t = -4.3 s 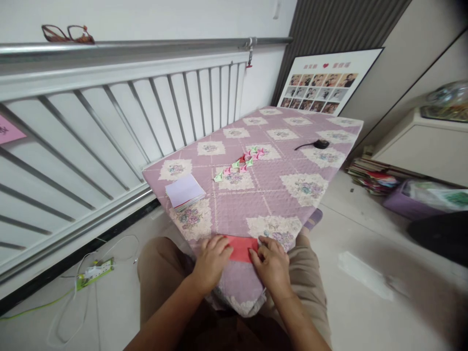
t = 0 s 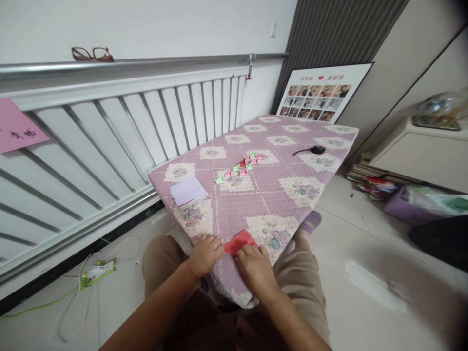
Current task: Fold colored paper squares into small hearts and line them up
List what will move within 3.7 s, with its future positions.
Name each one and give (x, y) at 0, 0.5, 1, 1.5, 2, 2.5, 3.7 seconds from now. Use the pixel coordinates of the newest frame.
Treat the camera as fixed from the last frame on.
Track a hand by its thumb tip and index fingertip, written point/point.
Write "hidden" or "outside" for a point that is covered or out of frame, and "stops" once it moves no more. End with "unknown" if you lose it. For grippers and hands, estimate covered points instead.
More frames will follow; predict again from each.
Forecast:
red paper square: (240, 243) (231, 246) (235, 247) (236, 245) stops
left hand: (225, 252)/(221, 252) (217, 244)/(220, 238) (232, 267)/(236, 259) (226, 258)/(228, 249) (221, 243)/(219, 246) (220, 242)/(217, 244) (240, 282)/(241, 254)
right hand: (238, 255)/(239, 259) (244, 241)/(247, 244) (244, 252)/(242, 255) (238, 257)/(237, 258) (240, 250)/(244, 257) (240, 250)/(245, 255) (242, 246)/(240, 230)

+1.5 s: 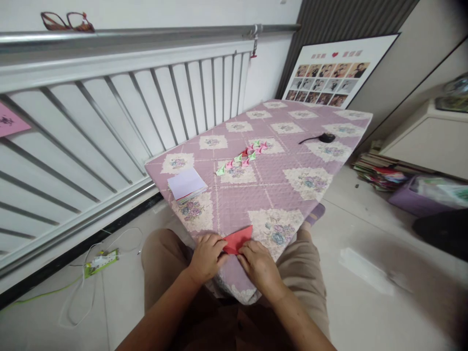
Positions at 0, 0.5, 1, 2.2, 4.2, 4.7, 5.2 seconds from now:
red paper square: (237, 241) (238, 238) (238, 238) (239, 239) (231, 268) (231, 270) (235, 269)
left hand: (227, 254)/(228, 244) (221, 238)/(220, 241) (221, 237)/(217, 239) (241, 279)/(243, 250) (239, 268)/(244, 261) (238, 269)/(242, 266) (238, 281)/(245, 280)
right hand: (239, 254)/(239, 254) (241, 246)/(245, 253) (242, 245)/(246, 251) (243, 242)/(242, 225) (240, 269)/(238, 271) (242, 271)/(239, 272) (241, 279)/(240, 280)

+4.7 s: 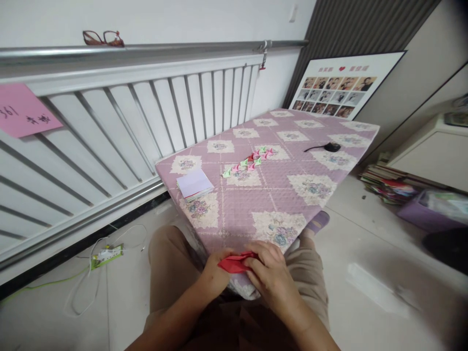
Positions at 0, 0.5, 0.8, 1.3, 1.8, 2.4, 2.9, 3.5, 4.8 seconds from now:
red paper square: (236, 262) (240, 262) (244, 259) (242, 267) (248, 272) (251, 276) (250, 263) (250, 253) (251, 266)
left hand: (242, 263)/(246, 260) (241, 274)/(248, 273) (240, 263)/(243, 270) (234, 258)/(239, 246) (243, 273)/(258, 262) (244, 279)/(243, 278) (241, 269)/(237, 266) (241, 262)/(242, 246) (256, 265)/(260, 265)
right hand: (247, 263)/(243, 264) (246, 270)/(244, 271) (247, 264)/(249, 272) (250, 276)/(239, 270) (251, 281)/(250, 286) (260, 272)/(258, 279) (259, 262)/(251, 268) (257, 254)/(264, 264) (257, 252)/(257, 240)

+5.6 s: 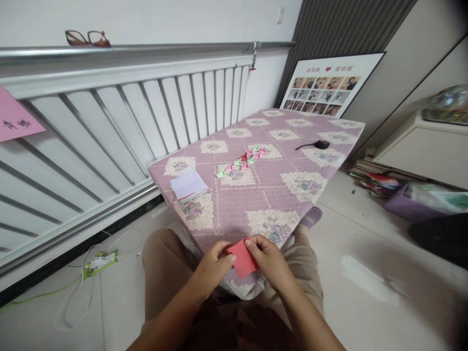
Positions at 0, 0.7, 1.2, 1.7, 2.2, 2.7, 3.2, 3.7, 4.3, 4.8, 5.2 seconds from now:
red paper square: (243, 257) (238, 249) (238, 244) stops
left hand: (234, 259)/(236, 248) (230, 243)/(231, 242) (240, 287)/(242, 255) (241, 286)/(241, 255) (241, 285)/(241, 255) (241, 281)/(242, 254) (237, 277)/(241, 255) (230, 243)/(233, 241) (228, 247)/(232, 247) (229, 257)/(240, 251) (229, 264)/(238, 256)
right hand: (246, 240)/(248, 251) (242, 235)/(241, 239) (244, 238)/(243, 230) (244, 241)/(243, 238) (244, 248)/(242, 247) (246, 250)/(243, 250) (242, 245)/(241, 244) (241, 246)/(243, 249) (248, 254)/(242, 251) (252, 261)/(242, 252) (241, 265)/(237, 249)

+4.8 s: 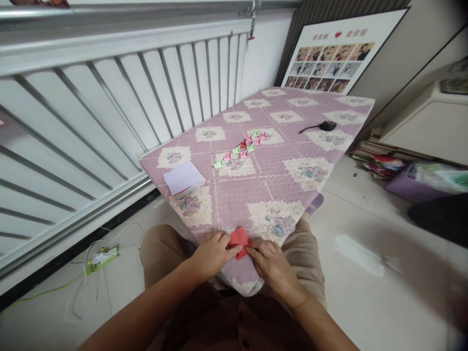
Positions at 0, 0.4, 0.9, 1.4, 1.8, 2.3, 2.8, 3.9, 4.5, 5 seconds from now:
red paper square: (239, 242) (238, 241) (239, 241) (238, 241) (238, 243) (243, 243) (244, 245) (240, 241) (242, 251) (241, 247)
left hand: (230, 254)/(242, 247) (230, 262)/(240, 252) (229, 267)/(240, 256) (229, 265)/(242, 256) (228, 242)/(233, 233) (234, 245)/(235, 234) (234, 244)/(238, 235) (226, 237)/(237, 238) (232, 253)/(236, 255) (230, 249)/(229, 252)
right hand: (254, 257)/(244, 248) (243, 263)/(238, 246) (246, 274)/(241, 251) (242, 246)/(240, 252) (247, 247)/(242, 251) (252, 248)/(254, 223) (251, 248)/(255, 224) (244, 237)/(246, 239) (245, 256)/(244, 255) (250, 252)/(251, 256)

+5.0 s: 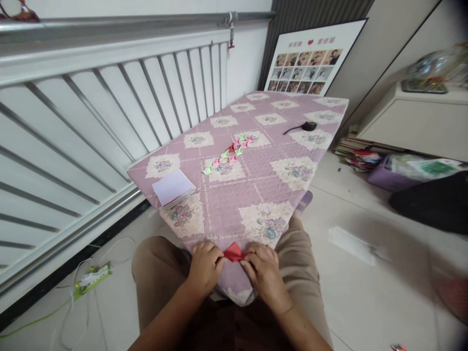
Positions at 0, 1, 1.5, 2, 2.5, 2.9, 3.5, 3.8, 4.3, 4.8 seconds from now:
red paper square: (234, 253) (235, 253) (229, 253) (230, 254) (232, 253) (227, 248) (233, 251) (237, 250) (233, 262) (230, 263)
left hand: (223, 257)/(223, 260) (227, 252)/(220, 252) (221, 252)/(216, 252) (226, 260)/(228, 257) (225, 256)/(228, 254) (222, 253)/(226, 247) (232, 265)/(231, 260) (233, 265)/(232, 262) (222, 269)/(228, 273) (227, 267)/(223, 267)
right hand: (243, 258)/(244, 262) (246, 251)/(246, 250) (233, 275)/(228, 250) (237, 267)/(230, 250) (235, 258)/(229, 251) (232, 251)/(231, 254) (236, 255)/(235, 259) (240, 252)/(237, 250) (247, 269)/(235, 275) (234, 264)/(237, 273)

